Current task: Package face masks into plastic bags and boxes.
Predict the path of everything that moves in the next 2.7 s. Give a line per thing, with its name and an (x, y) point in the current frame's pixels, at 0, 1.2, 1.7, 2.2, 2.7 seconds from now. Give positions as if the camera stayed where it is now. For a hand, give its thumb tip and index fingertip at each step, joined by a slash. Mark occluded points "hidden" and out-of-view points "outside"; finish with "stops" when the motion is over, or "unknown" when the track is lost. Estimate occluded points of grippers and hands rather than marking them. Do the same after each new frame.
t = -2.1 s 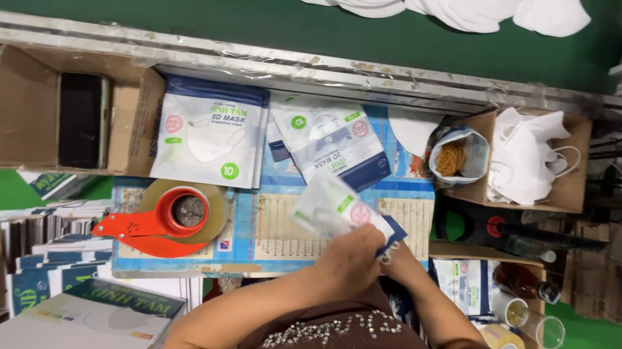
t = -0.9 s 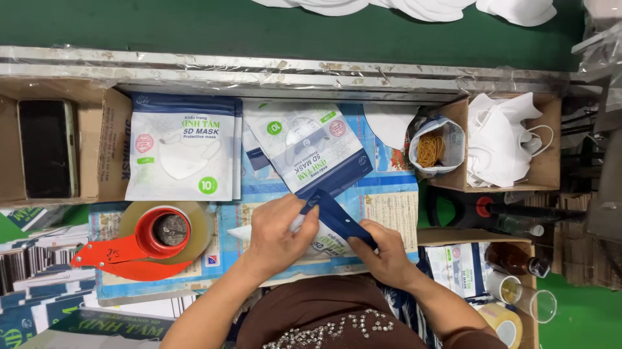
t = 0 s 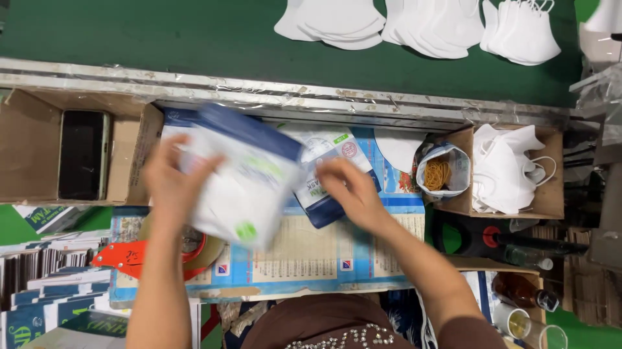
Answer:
white and blue mask bag: (241, 176) (208, 175) stops
bunch of white face masks: (332, 21) (320, 216) (367, 251) (350, 270) (377, 251)
left hand: (226, 170)/(199, 148) (310, 227)/(307, 206) (294, 274)/(326, 240) (340, 283)/(344, 255) (339, 242)/(347, 222)
right hand: (324, 187)/(319, 176) (348, 242)/(335, 202) (373, 274)/(369, 243) (351, 277)/(351, 250) (366, 253)/(361, 229)

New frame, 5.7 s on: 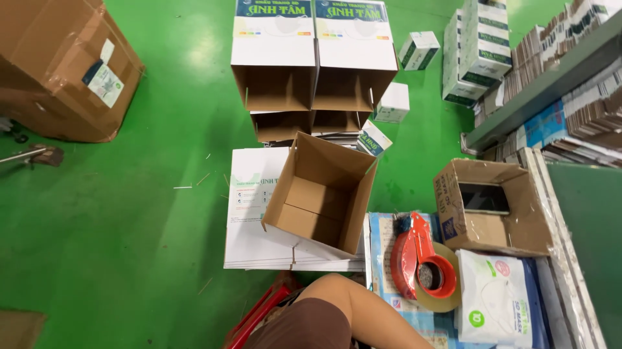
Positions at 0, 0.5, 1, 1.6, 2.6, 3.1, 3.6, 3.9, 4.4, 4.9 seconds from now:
white and blue mask bag: hidden hidden outside (513, 319) (517, 310) stops

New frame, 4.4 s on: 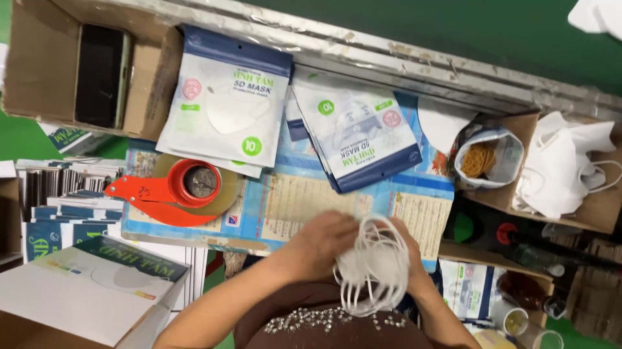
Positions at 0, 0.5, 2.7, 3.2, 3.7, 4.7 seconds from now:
white and blue mask bag: (358, 134) (358, 134) hidden hidden hidden (367, 189)
bunch of white face masks: (374, 264) (369, 248) hidden hidden hidden hidden
left hand: (344, 254)/(358, 236) (349, 236)/(364, 219) unknown

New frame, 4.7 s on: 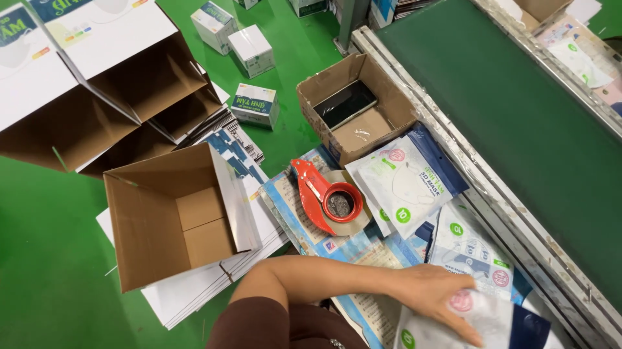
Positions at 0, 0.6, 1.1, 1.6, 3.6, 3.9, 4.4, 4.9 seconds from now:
white and blue mask bag: (466, 322) (426, 186) (424, 183) hidden hidden hidden hidden hidden
stack of filled mask bags: hidden hidden hidden (419, 189) (248, 226) (145, 211) (179, 223) (188, 228)
left hand: (470, 336)/(460, 301) (426, 188)/(435, 146) (424, 188)/(420, 155) (414, 168)/(410, 152) (222, 254)/(218, 226) (121, 209)/(123, 208) (189, 211)/(193, 215) (178, 187)/(171, 185)
right hand: (484, 310)/(483, 297) (551, 242)/(605, 237) (449, 255)/(460, 238) (427, 233)/(434, 218) unknown

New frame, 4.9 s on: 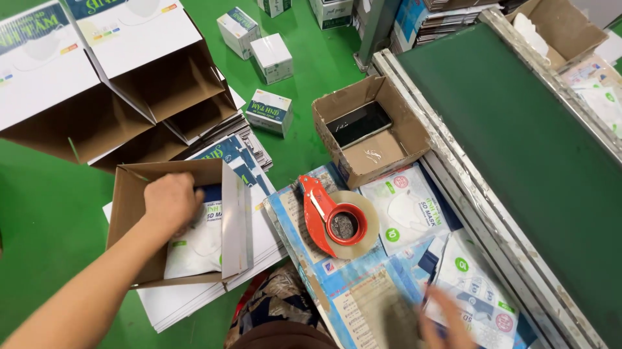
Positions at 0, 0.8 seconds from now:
left hand: (191, 195)/(185, 192) (404, 302)/(405, 298)
right hand: (422, 306)/(433, 291) (576, 271)/(608, 259)

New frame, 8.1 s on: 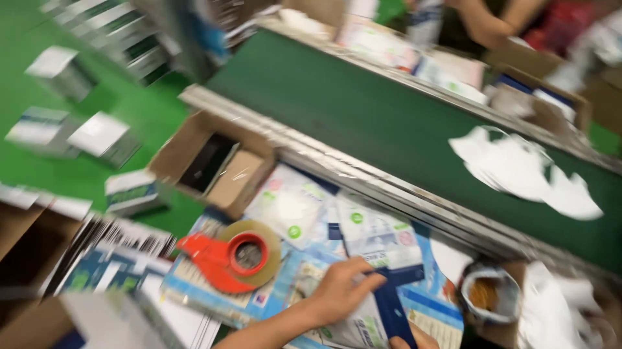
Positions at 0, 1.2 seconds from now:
white and blue mask bag: (364, 312) (306, 199)
left hand: (380, 281)/(378, 273) (322, 226)/(314, 200)
right hand: (395, 343)/(395, 322) (483, 159)/(514, 144)

